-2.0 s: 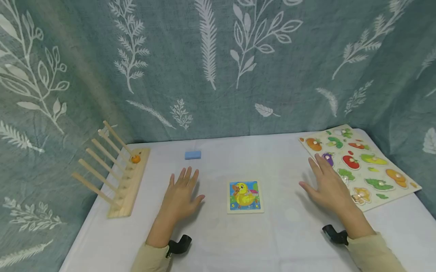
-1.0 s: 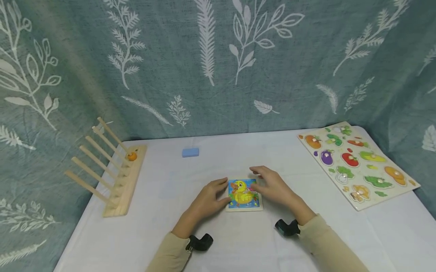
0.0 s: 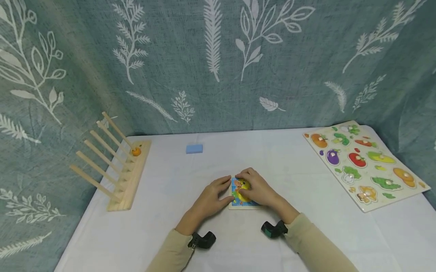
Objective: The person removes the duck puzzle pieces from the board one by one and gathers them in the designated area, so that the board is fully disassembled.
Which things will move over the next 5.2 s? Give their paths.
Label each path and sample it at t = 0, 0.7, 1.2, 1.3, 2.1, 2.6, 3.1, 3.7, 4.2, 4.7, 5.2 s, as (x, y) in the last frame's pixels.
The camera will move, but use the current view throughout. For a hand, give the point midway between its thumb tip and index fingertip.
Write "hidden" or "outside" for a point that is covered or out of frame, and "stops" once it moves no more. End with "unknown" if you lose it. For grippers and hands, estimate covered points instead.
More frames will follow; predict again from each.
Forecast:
blue puzzle piece with orange duck beak: (236, 183) (237, 183) (237, 182) (237, 180) (261, 165) (271, 160) stops
right hand: (228, 182) (229, 179) (229, 178) (229, 178) (253, 162) (263, 157) (263, 157) (262, 155) (243, 166) (234, 177) (233, 180)

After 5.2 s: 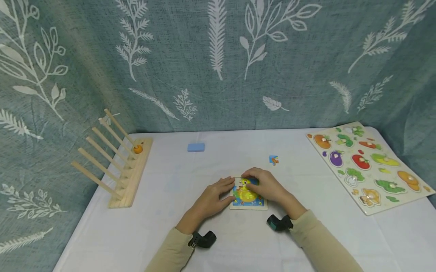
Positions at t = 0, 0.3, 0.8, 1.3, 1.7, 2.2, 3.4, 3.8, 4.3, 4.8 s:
puzzle piece with yellow duck head: (247, 182) (247, 182) (247, 183) (248, 183) (248, 183) (247, 181) (248, 180) (252, 175) (272, 163) (288, 159)
right hand: (234, 180) (233, 181) (232, 182) (233, 183) (234, 183) (236, 178) (237, 178) (243, 172) (264, 161) (279, 157)

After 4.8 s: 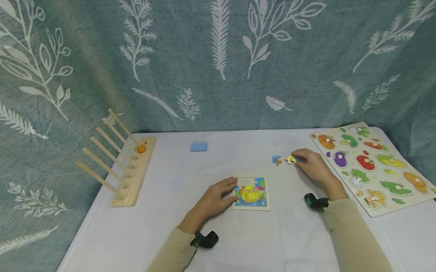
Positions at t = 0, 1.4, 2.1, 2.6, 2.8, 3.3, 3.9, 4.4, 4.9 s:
right hand: (282, 157) (266, 165) (247, 180) (246, 184) (246, 185) (245, 185) (246, 181) (248, 179) (248, 177)

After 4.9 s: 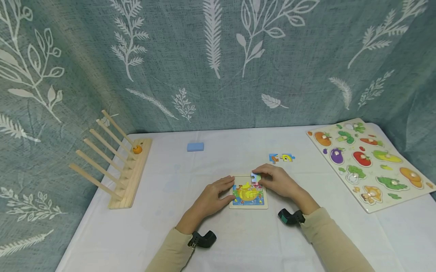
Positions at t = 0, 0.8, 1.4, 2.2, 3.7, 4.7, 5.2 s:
blue, green and pink corner puzzle piece: (256, 178) (289, 162) (305, 158) stops
right hand: (245, 176) (278, 158) (294, 155) (289, 153) (227, 188) stops

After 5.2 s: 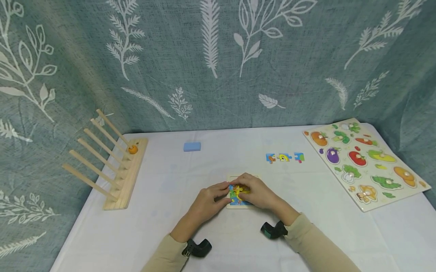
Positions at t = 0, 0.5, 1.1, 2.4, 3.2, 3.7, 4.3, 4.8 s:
blue, green and yellow edge puzzle piece: (235, 190) (235, 188) (262, 170) (272, 171) stops
right hand: (225, 187) (227, 185) (252, 169) (257, 169) (236, 184) stops

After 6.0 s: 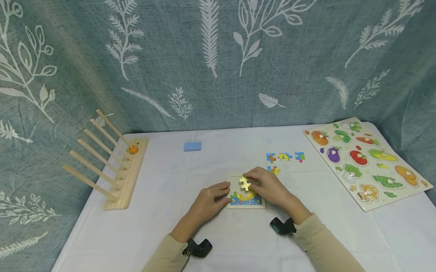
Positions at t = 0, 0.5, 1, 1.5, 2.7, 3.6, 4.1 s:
yellow duck body puzzle piece: (245, 184) (265, 168) (288, 168) (287, 170) hidden (286, 170) (286, 170)
right hand: (236, 179) (257, 164) (279, 164) (278, 167) (259, 172) (243, 185) (243, 189)

